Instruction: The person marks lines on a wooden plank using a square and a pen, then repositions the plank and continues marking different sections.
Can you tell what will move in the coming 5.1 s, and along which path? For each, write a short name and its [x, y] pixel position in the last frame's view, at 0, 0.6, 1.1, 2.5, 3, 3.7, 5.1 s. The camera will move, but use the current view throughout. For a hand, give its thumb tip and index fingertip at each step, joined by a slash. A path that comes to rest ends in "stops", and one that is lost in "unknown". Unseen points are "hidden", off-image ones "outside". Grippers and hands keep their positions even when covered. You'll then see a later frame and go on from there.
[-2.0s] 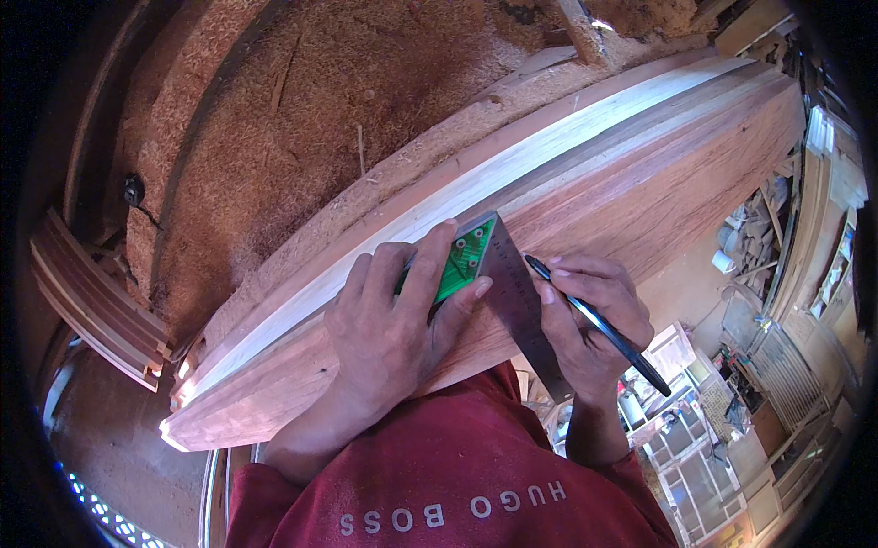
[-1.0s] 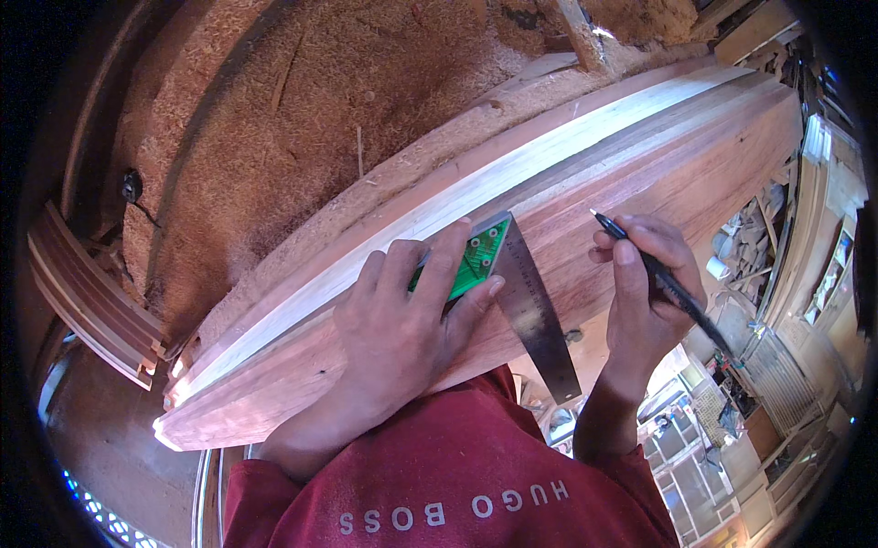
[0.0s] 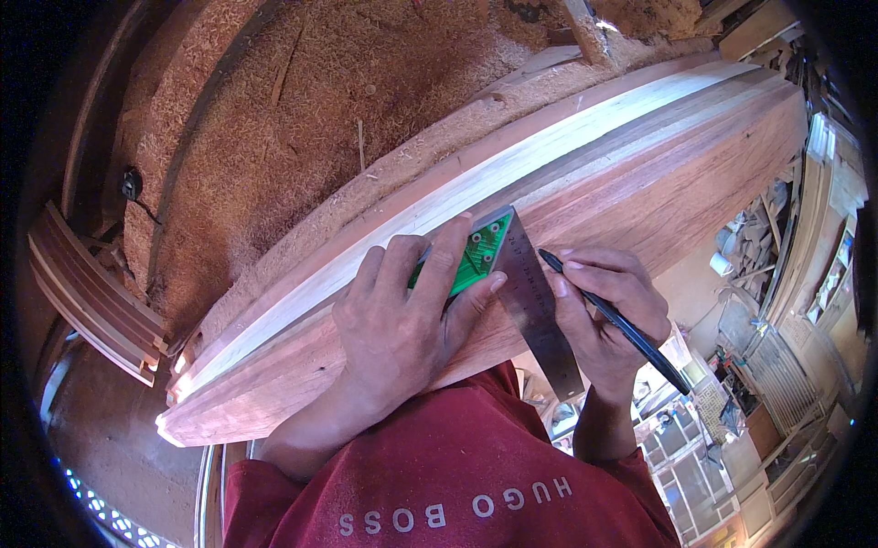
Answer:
try square with green handle: [509, 261] [508, 261] [420, 399] [286, 370] stops
black pen: [615, 318] [631, 251] [678, 327] [351, 428] [343, 427] [336, 428] [347, 430]
right hand: [555, 283]/[569, 268] [557, 262]/[563, 247] [631, 289]/[640, 271] [325, 397]/[330, 393] [319, 397]/[321, 394] [314, 395]/[313, 394] [325, 401]/[330, 396]

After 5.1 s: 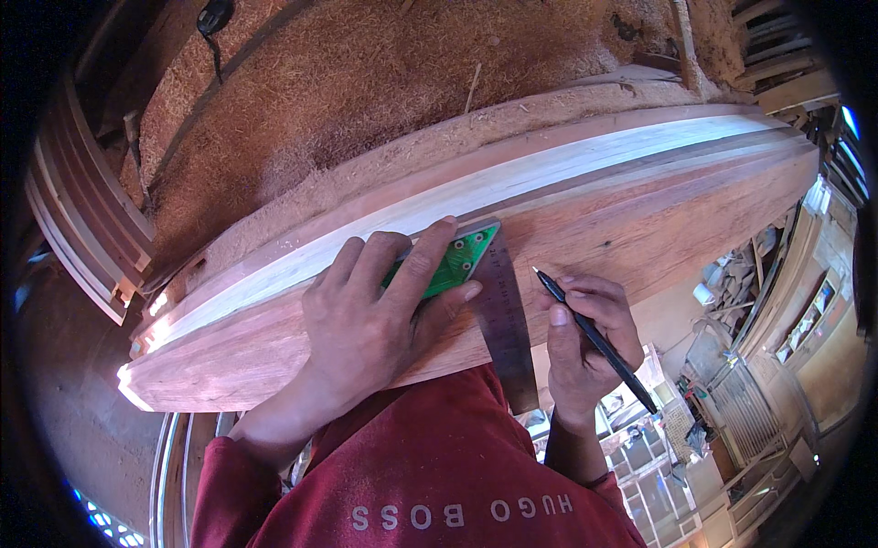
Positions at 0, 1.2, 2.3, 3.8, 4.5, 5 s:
try square with green handle: [486, 270] [487, 271] [382, 299] [419, 294] stops
black pen: [597, 338] [586, 380] [539, 381] [515, 361] [510, 406] [580, 345]
left hand: [460, 295]/[443, 225] [460, 294]/[444, 226] [366, 313]/[336, 257] [401, 315]/[373, 247] [402, 310]/[378, 247] [401, 309]/[380, 245]
right hand: [554, 307]/[568, 296] [538, 337]/[548, 326] [497, 344]/[510, 340] [462, 319]/[478, 311] [470, 359]/[478, 352] [514, 284]/[525, 268]

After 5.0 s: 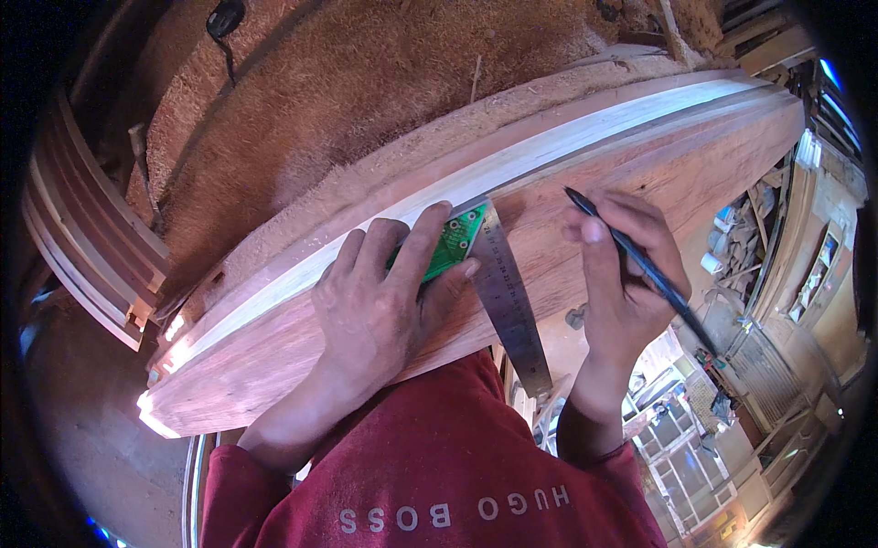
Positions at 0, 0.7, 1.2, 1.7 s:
black pen: [646, 267] [604, 295] [597, 299] [586, 306]
right hand: [579, 223]/[588, 205] [546, 262]/[562, 249] [541, 264]/[557, 248] [533, 267]/[545, 252]

